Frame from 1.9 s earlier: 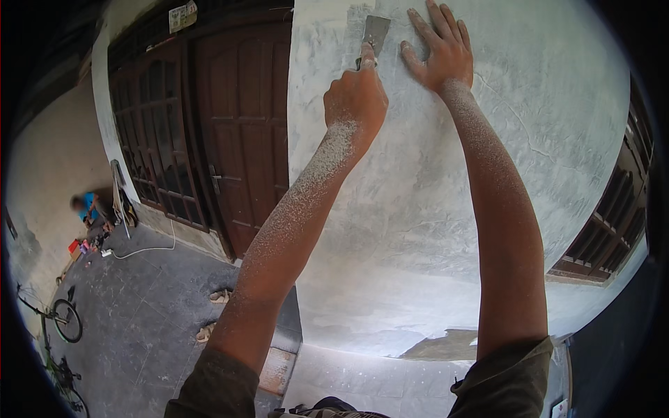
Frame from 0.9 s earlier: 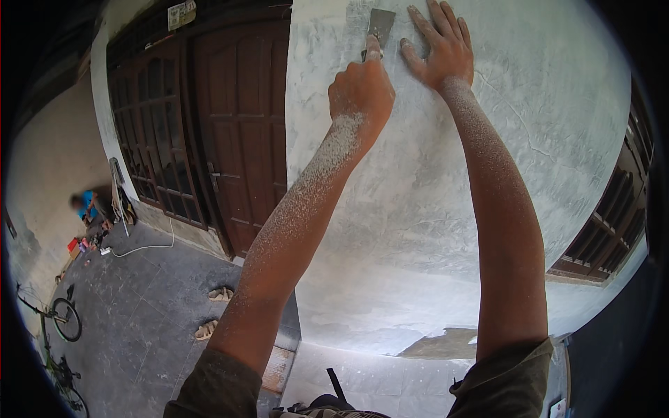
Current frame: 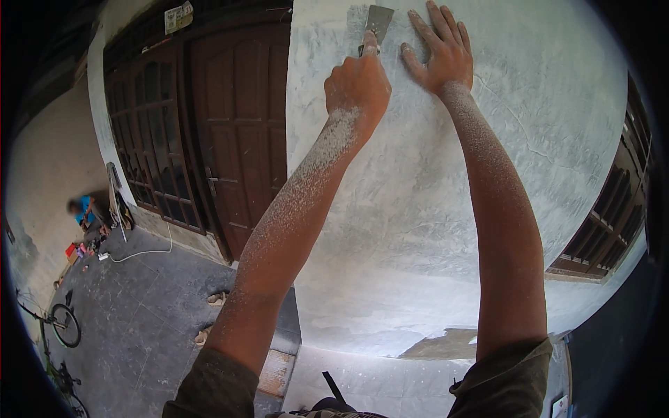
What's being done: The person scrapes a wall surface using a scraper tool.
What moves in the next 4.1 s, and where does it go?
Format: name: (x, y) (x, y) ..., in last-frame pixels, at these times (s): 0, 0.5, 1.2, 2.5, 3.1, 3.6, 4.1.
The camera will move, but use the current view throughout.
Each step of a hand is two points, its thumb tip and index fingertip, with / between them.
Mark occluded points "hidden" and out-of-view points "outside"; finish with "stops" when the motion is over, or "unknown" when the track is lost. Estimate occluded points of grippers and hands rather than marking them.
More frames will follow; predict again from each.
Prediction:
metal scraper with black and yellow handle: (375, 32) (370, 32) (364, 33) (358, 40) (365, 29) (362, 40) (361, 30)

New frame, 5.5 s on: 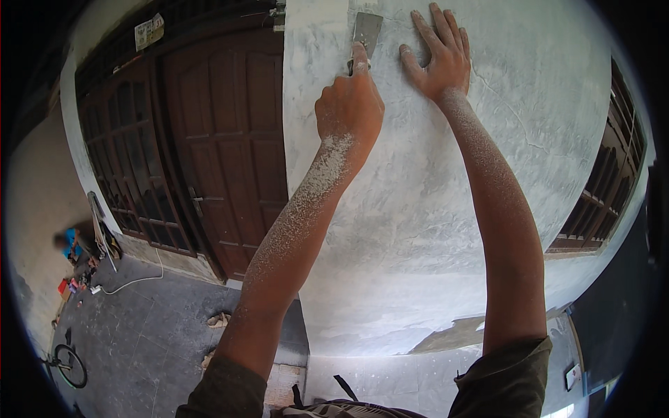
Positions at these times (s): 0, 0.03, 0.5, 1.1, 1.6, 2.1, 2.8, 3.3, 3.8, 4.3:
metal scraper with black and yellow handle: (364, 41) (364, 38) (365, 30) (363, 40) (357, 24) (358, 31) (361, 27) (364, 37) (365, 26) (368, 27)
left hand: (366, 76)/(353, 50) (366, 74)/(353, 47) (368, 67)/(355, 40) (365, 76)/(353, 48) (359, 63)/(346, 37) (361, 64)/(347, 37) (364, 61)/(349, 35) (364, 72)/(349, 44) (367, 67)/(353, 37) (372, 62)/(358, 34)

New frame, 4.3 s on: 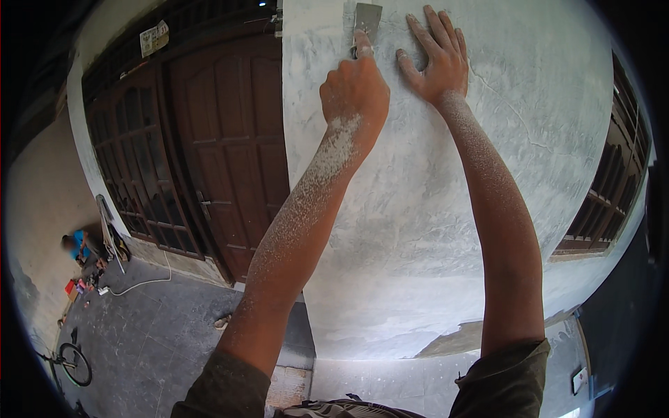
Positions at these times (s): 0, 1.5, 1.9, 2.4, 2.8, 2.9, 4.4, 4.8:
metal scraper with black and yellow handle: (365, 30) (359, 33) (357, 38) (355, 30) (352, 20) (352, 20) (355, 20) (358, 18)
left hand: (370, 65)/(356, 38) (362, 64)/(348, 39) (361, 68)/(345, 43) (362, 67)/(345, 43) (360, 59)/(341, 35) (360, 57)/(341, 31) (356, 66)/(340, 32) (361, 63)/(345, 31)

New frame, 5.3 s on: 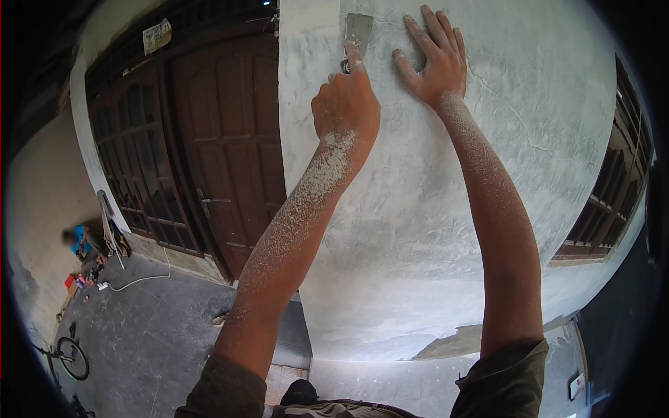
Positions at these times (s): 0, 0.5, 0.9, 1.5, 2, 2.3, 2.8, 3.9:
metal scraper with black and yellow handle: (356, 42) (356, 22) (354, 18) (349, 27) (347, 13) (353, 26) (354, 20) (358, 15)
left hand: (358, 82)/(343, 47) (360, 72)/(343, 36) (358, 54)/(343, 27) (353, 60)/(339, 36) (353, 48)/(340, 20) (355, 63)/(342, 35) (358, 60)/(344, 28) (364, 54)/(349, 23)

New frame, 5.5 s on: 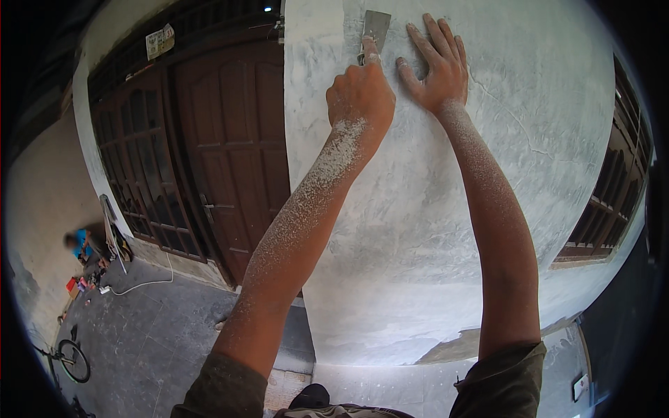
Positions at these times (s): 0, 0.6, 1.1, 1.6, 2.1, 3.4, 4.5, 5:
metal scraper with black and yellow handle: (373, 38) (364, 31) (359, 33) (355, 18) (353, 32) (356, 10) (367, 17) (381, 38)
left hand: (376, 74)/(363, 44) (369, 63)/(354, 34) (366, 78)/(346, 43) (359, 54)/(344, 26) (358, 61)/(342, 34) (365, 49)/(349, 27) (374, 33)/(356, 14) (367, 26)/(356, 7)

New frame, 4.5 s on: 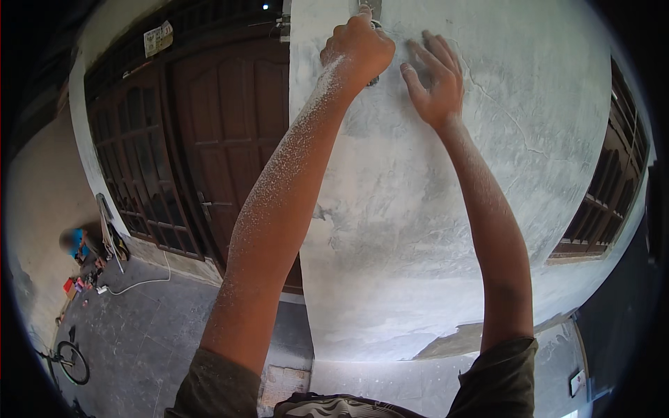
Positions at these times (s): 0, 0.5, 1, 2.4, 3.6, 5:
metal scraper with black and yellow handle: (372, 19) (386, 40) (386, 33) (371, 24) (385, 20) (390, 21)
left hand: (379, 34)/(361, 15) (373, 28)/(361, 8) (340, 32)/(340, 1) (345, 37)/(340, 3) unknown
right hand: (408, 66)/(413, 36) (396, 62)/(387, 56) (387, 63)/(395, 35) (369, 56)/(373, 37) (384, 54)/(387, 34) (390, 55)/(392, 35)

